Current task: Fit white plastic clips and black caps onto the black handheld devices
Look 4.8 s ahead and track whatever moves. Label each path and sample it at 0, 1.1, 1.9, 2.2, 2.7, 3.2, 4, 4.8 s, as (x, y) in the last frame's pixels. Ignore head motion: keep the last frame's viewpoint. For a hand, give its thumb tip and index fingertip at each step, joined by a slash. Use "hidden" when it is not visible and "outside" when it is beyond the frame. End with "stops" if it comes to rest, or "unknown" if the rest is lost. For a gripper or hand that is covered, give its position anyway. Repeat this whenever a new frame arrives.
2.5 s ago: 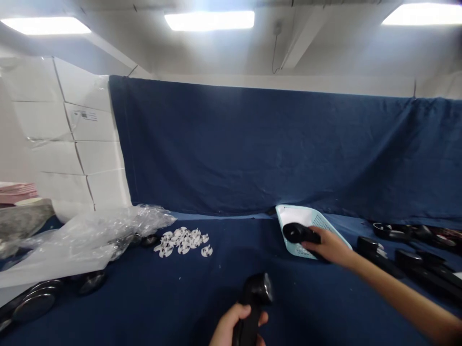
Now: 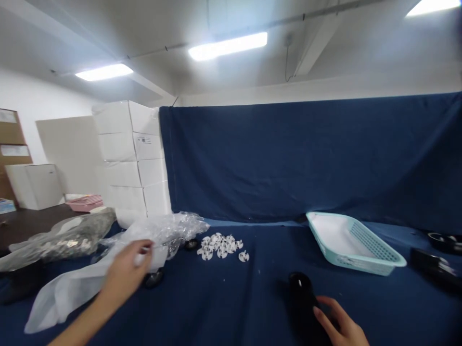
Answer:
black handheld device with open head: hidden (318, 314) outside outside stops
white plastic clip: (139, 259) (297, 268) (335, 308) (334, 315) (333, 318) stops
left hand: (148, 253)/(150, 245) (290, 275)/(290, 268) (323, 304)/(331, 297) (324, 309)/(331, 303) (323, 312)/(331, 313) (322, 314)/(328, 319) (324, 320)/(331, 324) outside/(332, 325)

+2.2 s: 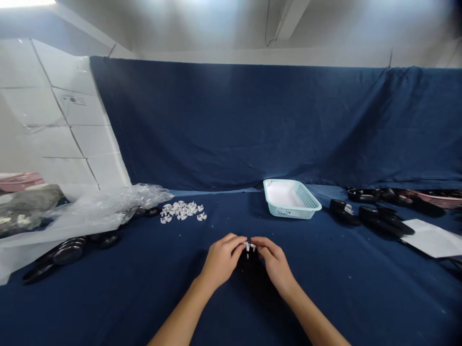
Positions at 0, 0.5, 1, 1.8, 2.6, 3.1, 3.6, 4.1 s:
left hand: (242, 244)/(250, 240) (241, 246)/(248, 246) (241, 247)/(245, 250) (242, 251)/(246, 252) (244, 266)/(247, 253) (245, 268)/(250, 248) (246, 265)/(248, 249) (248, 264)/(247, 250)
right hand: (257, 244)/(250, 241) (254, 245)/(250, 244) (254, 245)/(253, 249) (255, 247)/(253, 250) (258, 266)/(252, 250) (258, 265)/(254, 253) (258, 264)/(251, 252) (257, 263)/(248, 248)

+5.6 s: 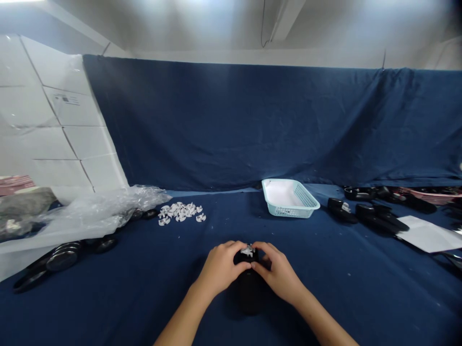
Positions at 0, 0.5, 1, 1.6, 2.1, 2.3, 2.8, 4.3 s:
left hand: (249, 265)/(251, 250) (247, 265)/(251, 248) (247, 250)/(250, 248) stops

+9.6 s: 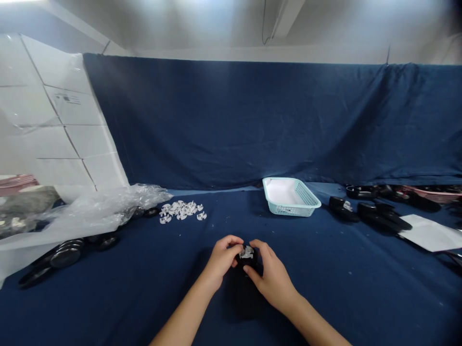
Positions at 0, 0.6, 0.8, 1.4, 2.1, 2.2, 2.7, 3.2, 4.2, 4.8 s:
black handheld device with open head: (248, 281) (246, 283) (244, 283) (244, 282) (240, 287) stops
left hand: (242, 248)/(244, 244) (242, 244)/(244, 244) (242, 244)/(245, 244) (243, 246)/(245, 243) (241, 251)/(243, 241) (241, 251)/(243, 241) (244, 254)/(247, 244) (240, 236)/(242, 249) (248, 241)/(251, 257) (250, 245)/(253, 261)
right hand: (251, 267)/(250, 246) (250, 269)/(249, 253) (250, 268)/(247, 255) (250, 268)/(250, 242) (247, 273)/(247, 242) (246, 275)/(246, 243) (246, 276)/(245, 245) (246, 273)/(248, 240) stops

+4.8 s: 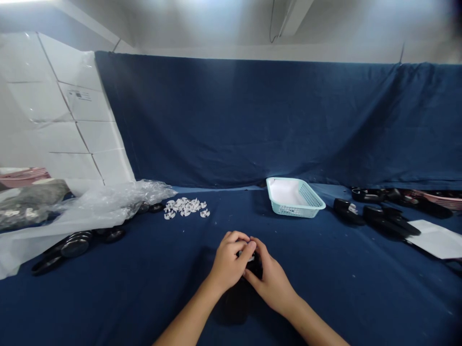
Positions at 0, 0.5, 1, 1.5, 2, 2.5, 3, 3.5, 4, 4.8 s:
left hand: (254, 243)/(256, 259) (252, 243)/(255, 257) (248, 240)/(251, 252) (247, 237)/(248, 252) (252, 242)/(253, 258) (246, 236)/(246, 256) (248, 238)/(252, 251) (250, 240)/(251, 260) (248, 237)/(251, 252) (246, 236)/(248, 257)

